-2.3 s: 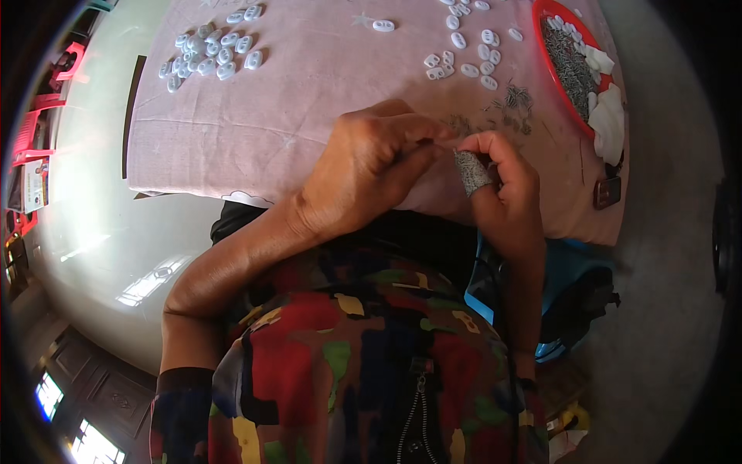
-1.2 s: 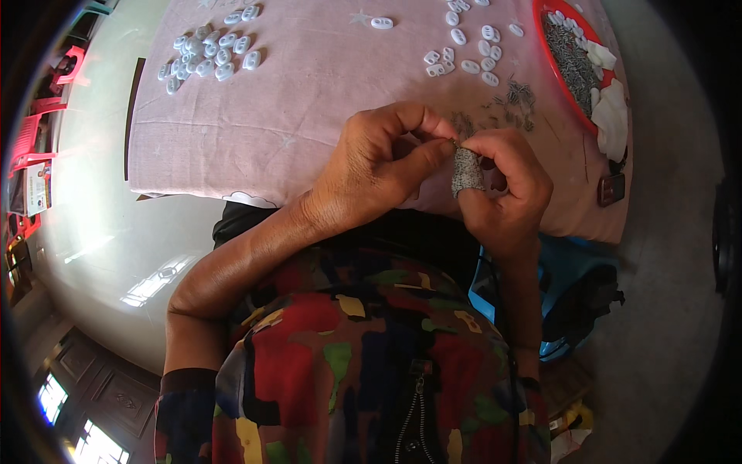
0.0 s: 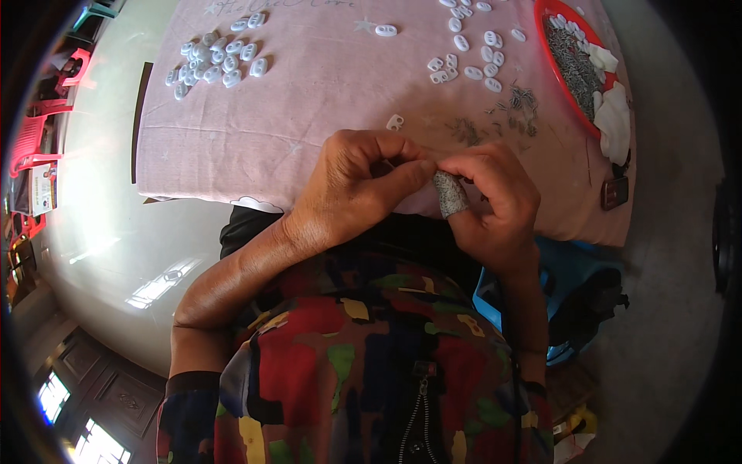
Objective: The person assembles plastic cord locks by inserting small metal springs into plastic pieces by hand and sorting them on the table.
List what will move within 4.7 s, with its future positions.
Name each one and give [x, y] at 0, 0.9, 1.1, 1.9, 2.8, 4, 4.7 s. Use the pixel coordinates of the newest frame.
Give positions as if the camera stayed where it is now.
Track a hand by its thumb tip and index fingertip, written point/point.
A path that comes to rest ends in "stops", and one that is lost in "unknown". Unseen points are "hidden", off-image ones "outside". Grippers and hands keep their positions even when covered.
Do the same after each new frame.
white oval cord lock housing: [473, 73] [473, 73] [473, 73] [473, 73] [473, 73] [437, 131] [437, 137]
white plastic cord lock plunger: [395, 122] [414, 127] [414, 141] [427, 152] [409, 157] [408, 137] [405, 138]
small metal spring: [436, 166] [441, 150] [442, 153] [437, 154] [414, 151] [416, 132] [415, 132]
left hand: [427, 172]/[426, 177] [408, 133]/[413, 127] [411, 129]/[418, 125] [417, 152]/[432, 139] [403, 156]/[414, 144] [397, 131]/[406, 118] [393, 131]/[402, 118]
right hand: [453, 183]/[452, 163] [466, 166]/[457, 153] [456, 171]/[456, 151] [452, 175]/[452, 154] [433, 172]/[428, 151] [451, 136]/[437, 115] [450, 158]/[440, 131]

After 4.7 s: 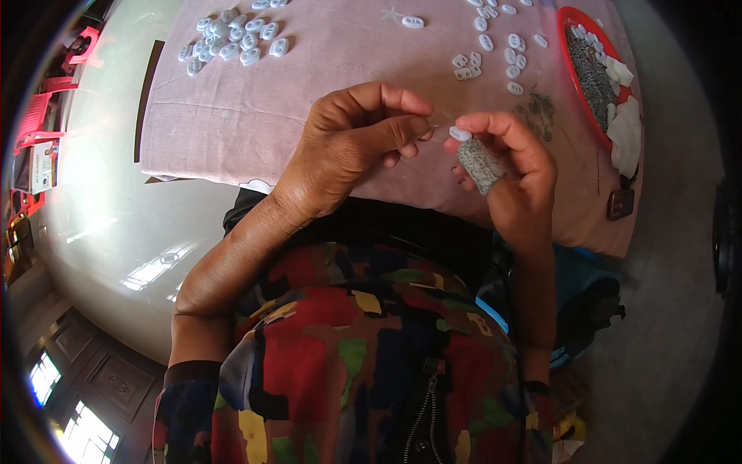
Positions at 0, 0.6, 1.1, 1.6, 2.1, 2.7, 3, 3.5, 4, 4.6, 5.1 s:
white oval cord lock housing: [460, 133] [458, 138] [454, 142] [460, 134] [458, 135] [450, 136] [445, 135] [443, 124] [444, 131] [447, 132] [446, 137]
white plastic cord lock plunger: [428, 131] [434, 140] [439, 147] [437, 136] [435, 135] [439, 139] [435, 142] hidden hidden hidden hidden
right hand: [470, 156]/[463, 128] [470, 153]/[464, 116] [468, 161]/[458, 126] [466, 155]/[463, 120] [470, 157]/[463, 119] [463, 159]/[456, 120] [458, 152]/[449, 119] [440, 148]/[442, 106] [443, 150]/[447, 108] [453, 148]/[446, 101] [454, 144]/[442, 103]

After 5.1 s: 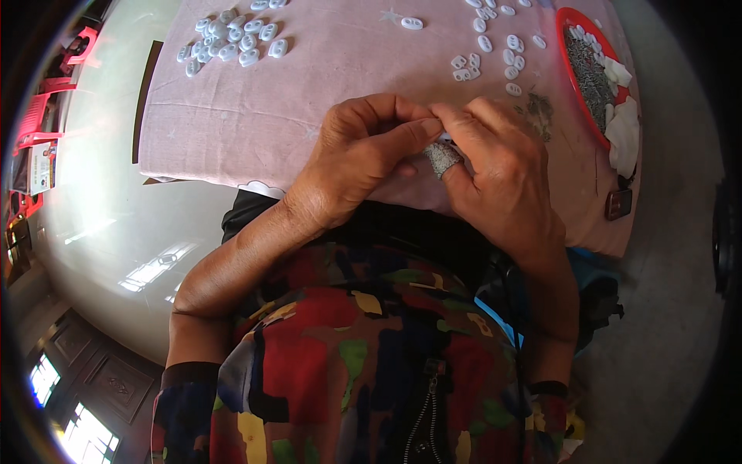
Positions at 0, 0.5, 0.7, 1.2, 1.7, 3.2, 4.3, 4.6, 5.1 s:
white oval cord lock housing: [445, 138] [442, 140] [438, 142] [393, 92] hidden [301, 31] stops
left hand: [434, 125]/[435, 129] [431, 130]/[433, 135] [428, 133]/[431, 135] [374, 85]/[379, 86] [360, 45]/[363, 25] [401, 102]/[409, 93] [416, 120]/[429, 100] [448, 135]/[451, 124] [448, 136]/[450, 127]
right hand: [453, 145]/[441, 104] [455, 147]/[461, 143] [452, 147]/[458, 145] [469, 133]/[469, 116] [482, 138]/[472, 119] [506, 129]/[494, 107] [484, 143]/[475, 123] [475, 137]/[466, 129] [484, 144]/[471, 133]

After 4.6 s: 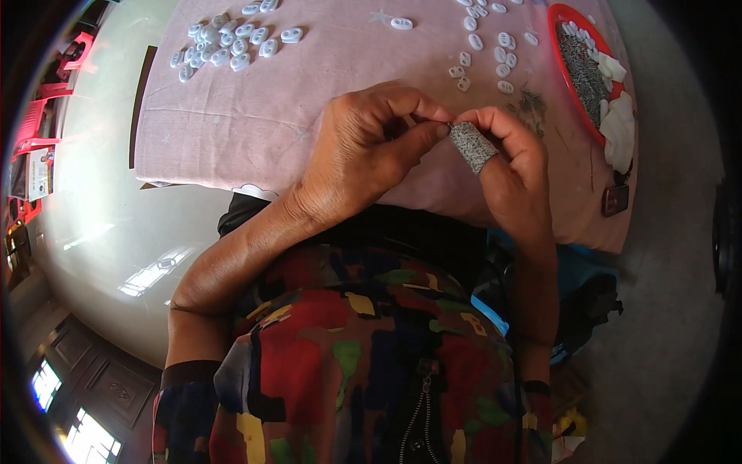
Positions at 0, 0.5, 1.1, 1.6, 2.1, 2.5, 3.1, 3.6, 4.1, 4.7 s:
white plastic cord lock plunger: [393, 87] [393, 87] [393, 87] [393, 87] [393, 87] [393, 87] [410, 96] [424, 105] [444, 131] [443, 134]
small metal spring: [450, 124] [455, 126] [453, 132] [458, 133] [455, 135] [464, 133] [445, 146] [452, 130] [452, 138] [446, 140]
left hand: [439, 135]/[442, 123] [439, 136]/[441, 126] [433, 141]/[446, 132] [447, 142]/[451, 135] [444, 145]/[447, 138] [414, 124]/[412, 131] [401, 105]/[395, 100] [422, 112]/[424, 104] [433, 134]/[442, 123] [435, 141]/[444, 127]
right hand: [467, 136]/[458, 128] [476, 142]/[462, 132] [471, 140]/[458, 135] [475, 141]/[468, 134] [470, 150]/[469, 138] [485, 138]/[486, 124] [462, 163]/[461, 144] [471, 150]/[465, 130] [466, 158]/[464, 138] [460, 158]/[461, 141]

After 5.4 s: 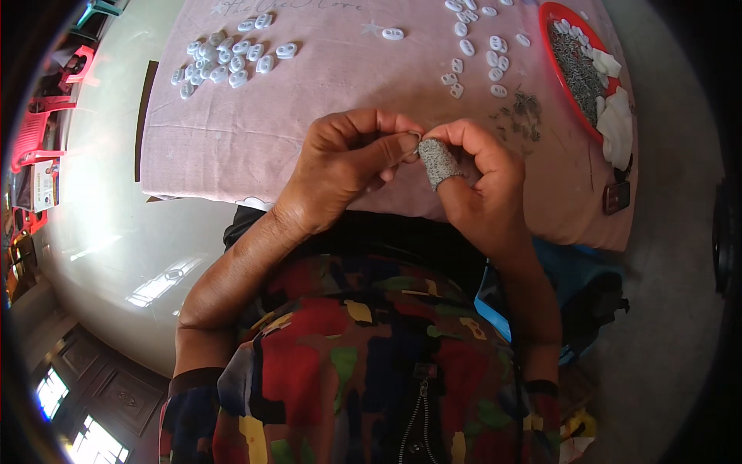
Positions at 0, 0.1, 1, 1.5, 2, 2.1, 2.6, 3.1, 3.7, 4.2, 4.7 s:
white oval cord lock housing: [499, 90] [499, 90] [499, 90] [471, 96] [456, 99] [452, 100] [452, 100] [456, 103] [449, 128] [443, 128] [437, 130]
white plastic cord lock plunger: [414, 146] [415, 135] [408, 135] [405, 124] [409, 124] [410, 126] [407, 130] [405, 122] [414, 130] [415, 129] [420, 131]
small metal spring: [420, 142] [421, 136] [421, 134] [418, 123] [423, 125] [420, 127] [418, 129] [418, 123] [428, 131] [427, 131] hidden
left hand: [410, 140]/[417, 133] [411, 134]/[417, 127] [406, 132]/[410, 128] [404, 123]/[411, 121] [407, 122]/[412, 122] [409, 123]/[414, 123] [405, 124]/[411, 123] [402, 120]/[408, 119] [411, 127]/[415, 128] stops
right hand: [435, 153]/[431, 139] [439, 152]/[433, 134] [485, 124]/[482, 102] [492, 110]/[487, 92] [460, 135]/[447, 109] [452, 140]/[439, 117] [468, 135]/[458, 107] [476, 121]/[464, 93] [464, 137]/[444, 120] [459, 140]/[440, 123] [455, 140]/[435, 127]

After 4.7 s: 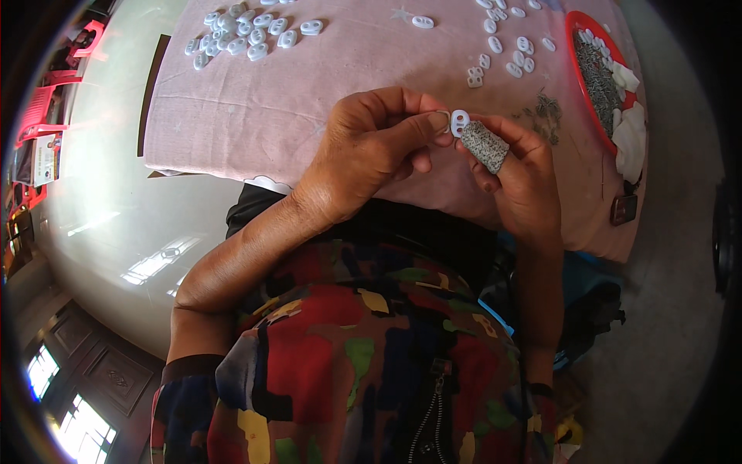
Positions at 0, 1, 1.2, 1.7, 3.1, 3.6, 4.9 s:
white oval cord lock housing: [460, 123] [463, 116] [464, 118] [459, 104] [459, 130] [459, 138] hidden
left hand: [440, 115]/[445, 120] [445, 111]/[450, 109] [448, 116]/[453, 111] [447, 104]/[452, 107] [447, 113]/[457, 124] [448, 121]/[455, 133] [341, 49]/[346, 44]
right hand: [478, 135]/[457, 119] [481, 139]/[459, 120] [489, 138]/[467, 121] [461, 138]/[468, 91] [459, 146]/[461, 103] [468, 149]/[459, 107] [481, 151]/[476, 119]

